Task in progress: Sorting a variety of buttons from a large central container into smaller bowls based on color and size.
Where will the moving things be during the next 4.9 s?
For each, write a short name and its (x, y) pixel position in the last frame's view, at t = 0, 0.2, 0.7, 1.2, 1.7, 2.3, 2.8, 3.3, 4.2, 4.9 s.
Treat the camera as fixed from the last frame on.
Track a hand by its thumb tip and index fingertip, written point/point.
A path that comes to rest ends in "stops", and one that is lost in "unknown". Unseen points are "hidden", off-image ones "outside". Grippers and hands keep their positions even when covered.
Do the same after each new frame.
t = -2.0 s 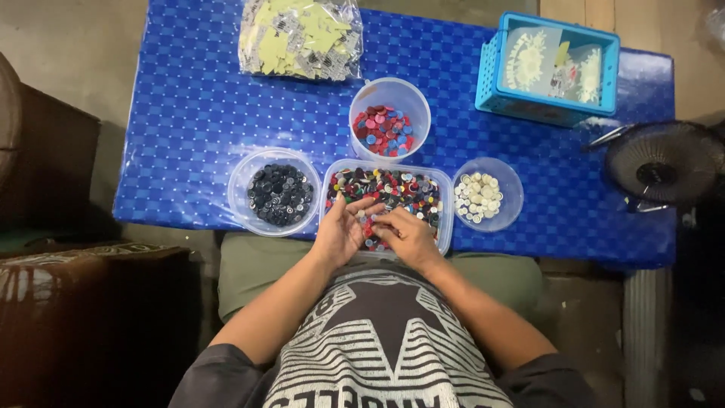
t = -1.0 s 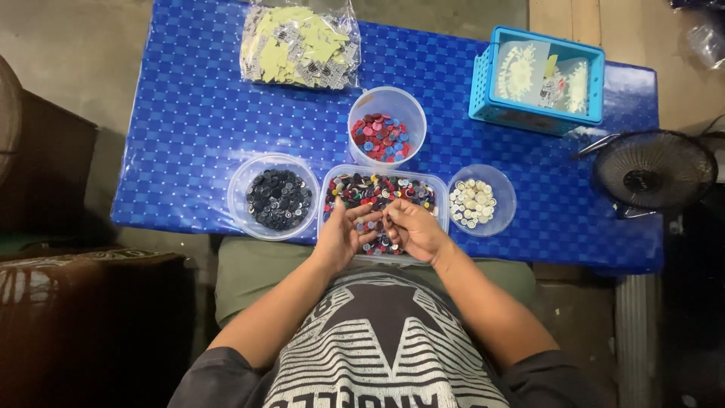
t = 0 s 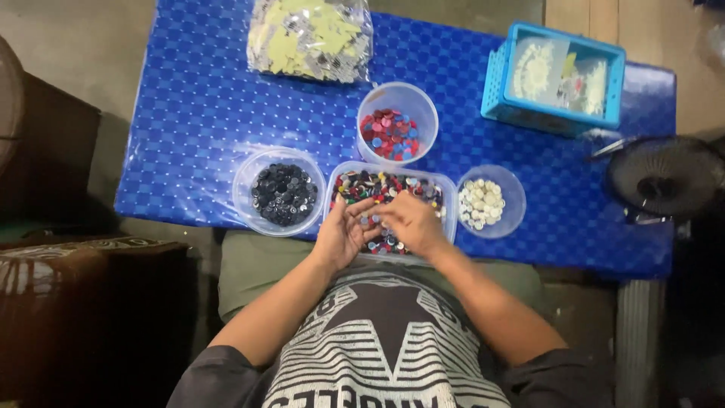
left hand: (339, 198)/(373, 201) (341, 201)/(376, 205) (341, 200)/(374, 209) (365, 204)/(381, 208) (378, 225)/(381, 216) (370, 221)/(376, 213) (384, 222)/(385, 205) (380, 229)/(384, 211) (370, 226)/(367, 215) (363, 213)/(362, 213)
right hand: (381, 214)/(380, 210) (373, 227)/(372, 224) (395, 215)/(389, 216) (402, 209)/(397, 210) (413, 168)/(407, 164) (363, 178)/(358, 160) (443, 271)/(405, 286) (470, 375)/(365, 371) (421, 230)/(417, 223) (406, 229)/(401, 221)

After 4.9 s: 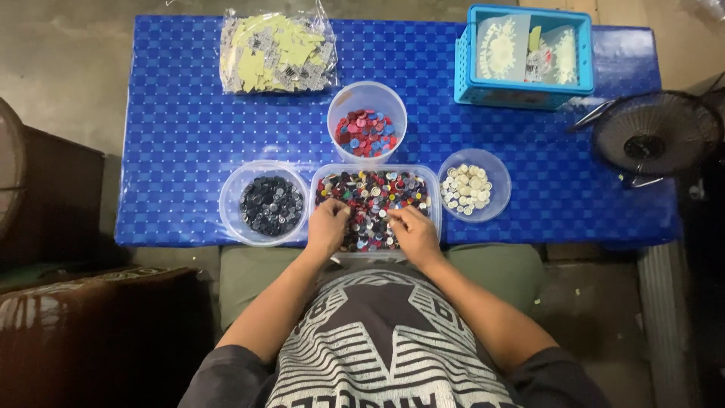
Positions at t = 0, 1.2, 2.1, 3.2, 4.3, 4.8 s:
left hand: (349, 212)/(349, 212) (355, 226)/(351, 226) (358, 220)/(353, 221) (369, 223)/(363, 222) (362, 226)/(363, 222) (362, 223)/(360, 223)
right hand: (391, 221)/(386, 214) (384, 228)/(377, 213) (430, 223)/(431, 222) (404, 215)/(402, 212) (435, 200)/(434, 199) (401, 223)/(398, 221)

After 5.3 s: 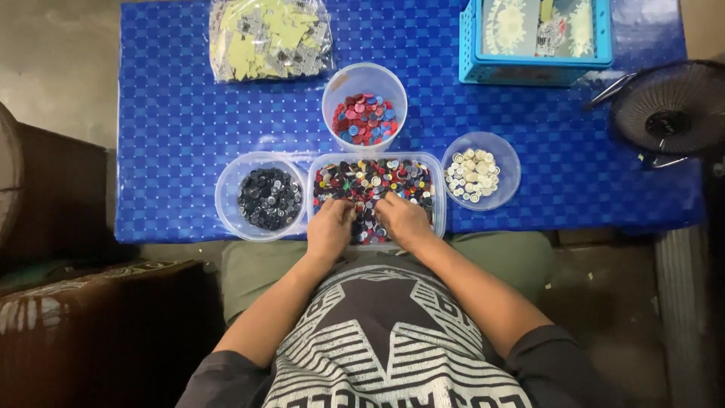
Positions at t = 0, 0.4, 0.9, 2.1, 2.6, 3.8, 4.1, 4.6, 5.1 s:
left hand: (352, 211)/(350, 208) (354, 210)/(353, 208) (356, 210)/(353, 207) (371, 189)/(366, 185) (351, 199)/(350, 195) (333, 184)/(364, 187) (337, 189)/(369, 193) (356, 206)/(363, 199) (339, 187)/(376, 199)
right hand: (377, 211)/(381, 214) (379, 210)/(380, 211) (394, 203)/(391, 207) (384, 222)/(383, 212) (465, 188)/(464, 183) (403, 219)/(399, 212) (382, 211)/(382, 203) (326, 192)/(317, 184) (362, 209)/(362, 206)

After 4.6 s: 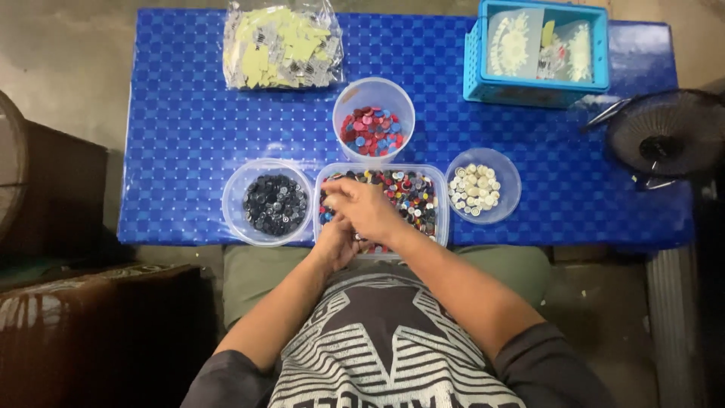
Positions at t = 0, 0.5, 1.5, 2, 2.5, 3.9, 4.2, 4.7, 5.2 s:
left hand: (359, 214)/(366, 208) (345, 194)/(380, 208) (339, 198)/(377, 209) (341, 200)/(376, 210) (342, 201)/(375, 209) (336, 199)/(379, 205) (333, 199)/(377, 205) stops
right hand: (334, 199)/(325, 191) (366, 218)/(366, 214) (389, 201)/(391, 202) (401, 168)/(404, 170) (399, 165)/(403, 163) (388, 217)/(390, 218) (404, 160)/(403, 152) (369, 226)/(367, 223) (385, 207)/(384, 210)

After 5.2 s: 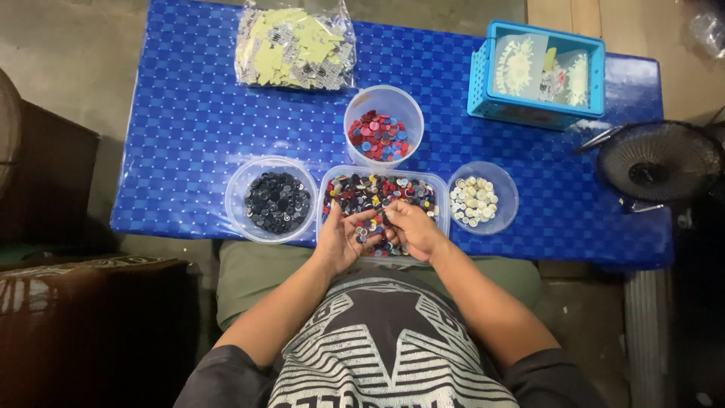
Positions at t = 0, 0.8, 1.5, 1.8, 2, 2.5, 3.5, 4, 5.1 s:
handful of grey and colored buttons: (362, 233) hidden hidden (367, 230) (369, 233) (366, 240) (367, 235) (369, 237) (375, 242)
left hand: (332, 203)/(374, 213) (339, 209)/(363, 212) (344, 219)/(371, 226) (346, 199)/(383, 218) (345, 199)/(384, 220) (347, 204)/(379, 218) (349, 203)/(383, 220) (352, 206)/(385, 221) (366, 201)/(385, 214)
right hand: (386, 213)/(386, 216) (303, 194)/(300, 199) (313, 194)/(317, 199) (384, 150)/(365, 162) (427, 119)/(376, 141) (336, 170)/(325, 144) (387, 162)/(387, 168) (384, 159)/(382, 164) (337, 186)/(331, 167)

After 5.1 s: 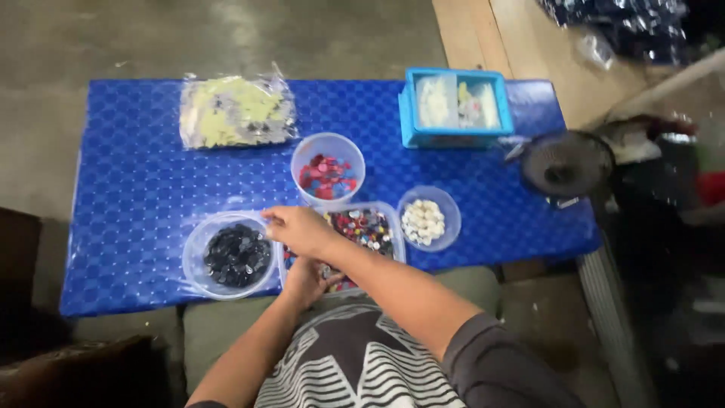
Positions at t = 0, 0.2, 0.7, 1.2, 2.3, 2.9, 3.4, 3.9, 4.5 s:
handful of grey and colored buttons: (326, 271) (317, 256) (323, 256) (325, 262) (314, 259) (313, 263) (315, 256) (324, 263) (317, 260)
left hand: (307, 236)/(329, 243) (289, 227)/(323, 229) (285, 228)/(331, 229) (293, 232)/(332, 238) (280, 239)/(319, 236) (279, 241)/(316, 239) (276, 238)/(316, 232) (287, 240)/(327, 241) (277, 239)/(321, 235)
right hand: (272, 231)/(262, 215) (328, 219)/(322, 211) (335, 247)/(331, 240) (329, 246)/(332, 248) (359, 235)/(356, 238) (320, 223)/(315, 217) (331, 245)/(323, 239) (328, 260)/(328, 252) (344, 240)/(345, 240)

